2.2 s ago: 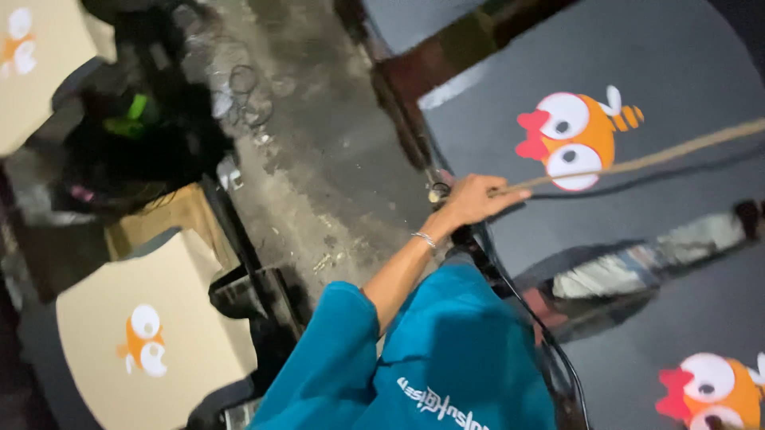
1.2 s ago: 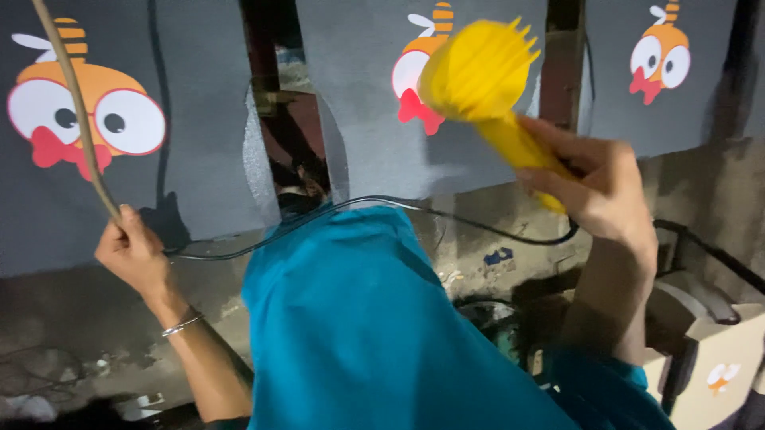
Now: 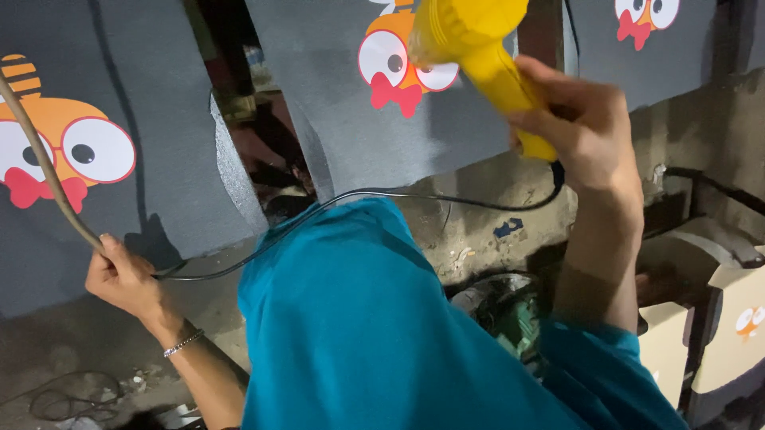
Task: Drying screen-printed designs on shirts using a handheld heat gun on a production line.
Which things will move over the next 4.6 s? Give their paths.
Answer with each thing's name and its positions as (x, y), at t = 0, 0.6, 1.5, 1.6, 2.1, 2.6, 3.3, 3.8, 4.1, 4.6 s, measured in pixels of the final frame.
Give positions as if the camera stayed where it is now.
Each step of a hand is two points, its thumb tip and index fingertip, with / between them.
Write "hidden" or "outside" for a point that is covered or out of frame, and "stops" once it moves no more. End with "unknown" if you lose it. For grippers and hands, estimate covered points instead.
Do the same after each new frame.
yellow heat gun: (476, 45) (499, 51) (530, 57) (543, 59) (526, 92) (515, 86) (482, 104) (241, 109) outside outside
beige power cable: (44, 161) (42, 172) (54, 193) (58, 198) (59, 198) (62, 213) (67, 229) outside outside outside
left hand: (105, 238)/(128, 268) (102, 240)/(129, 273) (101, 240)/(127, 275) (102, 240)/(129, 276) (105, 240)/(128, 273) (102, 242)/(129, 273) (104, 242)/(129, 273) outside outside outside
right hand: (509, 115)/(499, 69) (520, 111)/(513, 66) (535, 86)/(538, 39) (548, 83)/(548, 37) (556, 157)/(555, 108) (547, 151)/(539, 101) (544, 176)/(529, 130) (318, 231)/(294, 195) (41, 312)/(4, 202) outside

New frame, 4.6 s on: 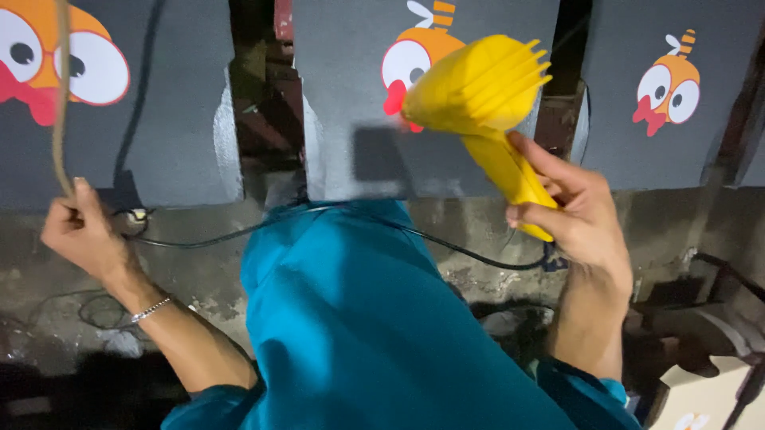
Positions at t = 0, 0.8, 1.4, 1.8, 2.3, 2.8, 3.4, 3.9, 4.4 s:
yellow heat gun: (480, 105) (460, 93) (468, 107) (503, 121) (508, 134) (495, 93) (505, 73) (461, 43) (443, 81)
beige power cable: (62, 96) (31, 92) (77, 64) (34, 102) (52, 80) (57, 77) (44, 72) (53, 62) (46, 71)
left hand: (81, 181)/(95, 219) (69, 165)/(90, 204) (82, 154)/(98, 192) (67, 157)/(89, 197) (76, 159)/(94, 199) (75, 158)/(91, 202) (69, 162)/(88, 201) stops
right hand: (508, 209)/(512, 135) (480, 213)/(488, 134) (487, 214)/(491, 151) (508, 226)/(517, 163) (518, 234)/(531, 169) (504, 191)/(516, 128) (516, 163)/(533, 92) (479, 131)/(488, 50) (484, 181)/(478, 111)

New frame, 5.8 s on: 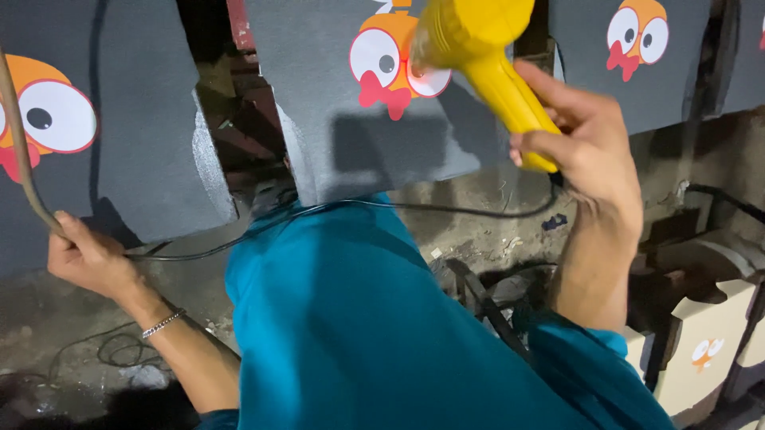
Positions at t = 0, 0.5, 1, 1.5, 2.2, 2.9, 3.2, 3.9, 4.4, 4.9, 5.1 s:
yellow heat gun: (480, 50) (490, 68) (535, 60) (510, 89) (540, 58) (464, 194) (210, 184) outside outside outside outside
beige power cable: (21, 149) (25, 157) (25, 167) (23, 174) (27, 194) (150, 26) outside outside outside outside outside
left hand: (61, 216)/(88, 252) (65, 216)/(90, 252) (62, 214)/(90, 252) (60, 215)/(88, 251) (57, 219)/(86, 257) (16, 160)/(37, 191) outside outside outside outside outside
right hand: (513, 141)/(510, 66) (526, 156)/(526, 86) (538, 112)/(546, 40) (533, 175)/(539, 112) (554, 149)/(568, 80) (483, 270)/(490, 219) (236, 306)/(246, 219) outside outside outside outside

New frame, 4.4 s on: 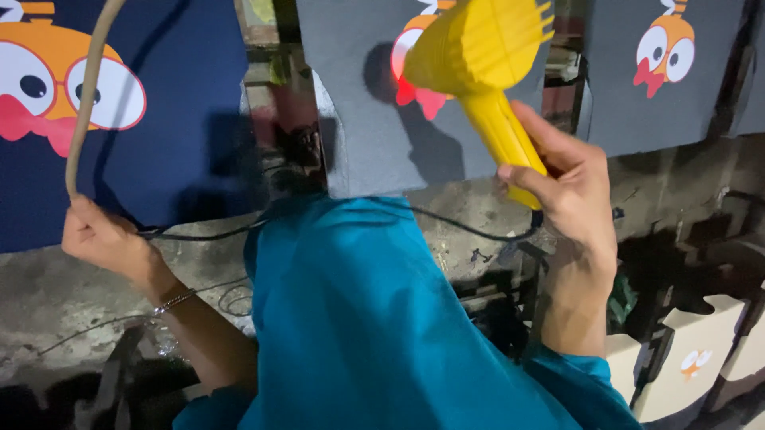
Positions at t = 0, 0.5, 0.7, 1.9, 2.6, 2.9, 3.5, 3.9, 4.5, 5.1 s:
yellow heat gun: (480, 69) (492, 108) (488, 76) (514, 98) (476, 88) (474, 92) (474, 52) (526, 60) (520, 65) (465, 49)
beige power cable: (87, 96) (86, 108) (96, 104) (83, 92) (68, 99) (75, 101) (69, 101) (73, 100) (75, 90) (77, 103)
right hand: (502, 175)/(514, 109) (518, 200)/(524, 134) (512, 185)/(524, 121) (534, 194)/(549, 136) (504, 175)/(516, 116) (507, 175)/(514, 116) (494, 119)/(501, 55) (541, 128)/(552, 66) (541, 142)/(550, 81) (498, 125)/(501, 58)

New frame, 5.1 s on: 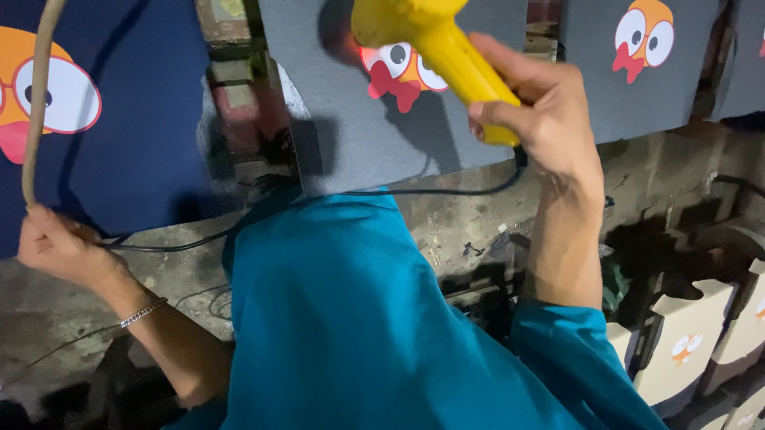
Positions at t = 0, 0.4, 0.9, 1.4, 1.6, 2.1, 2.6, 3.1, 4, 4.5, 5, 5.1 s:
yellow heat gun: (433, 33) (480, 63) (488, 56) (519, 52) (549, 60) (532, 90) (535, 99) (550, 66) (425, 32) outside outside outside
beige power cable: (37, 103) (40, 98) (38, 91) (35, 73) (29, 132) (25, 154) (23, 179) (38, 79) (23, 115) outside outside outside
left hand: (32, 205)/(70, 232) (33, 204)/(73, 231) (31, 207)/(77, 231) (32, 208)/(71, 231) (29, 209)/(70, 232) (29, 208)/(68, 232) (28, 209)/(70, 231) (31, 210)/(78, 230) outside/(21, 302) outside outside outside
right hand: (470, 114)/(471, 42) (516, 153)/(522, 92) (522, 133)/(527, 70) (531, 116)/(540, 53) (549, 107)/(566, 43) (548, 170)/(557, 117) (550, 181)/(561, 128) (555, 115)/(572, 56) (473, 166)/(436, 111) outside outside outside

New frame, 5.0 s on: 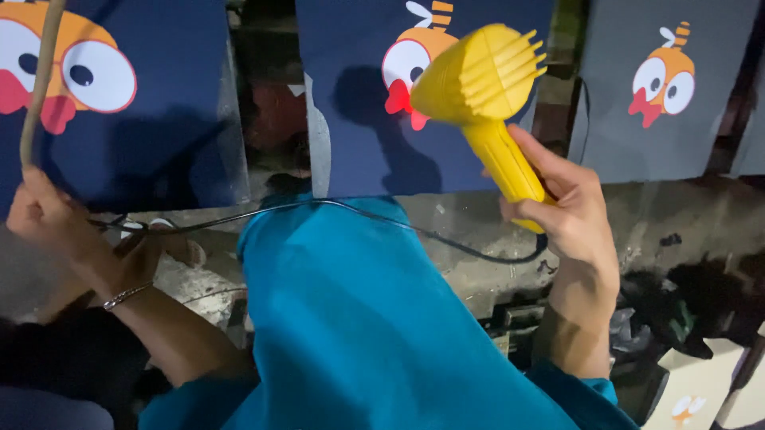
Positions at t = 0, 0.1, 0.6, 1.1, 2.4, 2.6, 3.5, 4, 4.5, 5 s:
yellow heat gun: (480, 98) (463, 98) (468, 95) (442, 96) (504, 102) (481, 111) (455, 87) (429, 64) (436, 36) (504, 48)
beige power cable: (42, 81) (54, 78) (65, 64) (65, 77) (95, 1) (68, 68) (66, 73) (83, 76) (69, 61) (81, 53)
left hand: (31, 171)/(71, 201) (33, 166)/(75, 198) (22, 163)/(54, 199) (37, 163)/(61, 199) (37, 175)/(43, 206) (31, 173)/(48, 207) (27, 168)/(57, 204) stops
right hand: (501, 204)/(506, 129) (491, 202)/(497, 128) (482, 204)/(493, 127) (465, 201)/(478, 125) (496, 216)/(527, 146) (497, 215)/(514, 145) (477, 193)/(489, 117) (466, 175)/(474, 98) (466, 145)/(475, 62) (512, 150)/(527, 69)

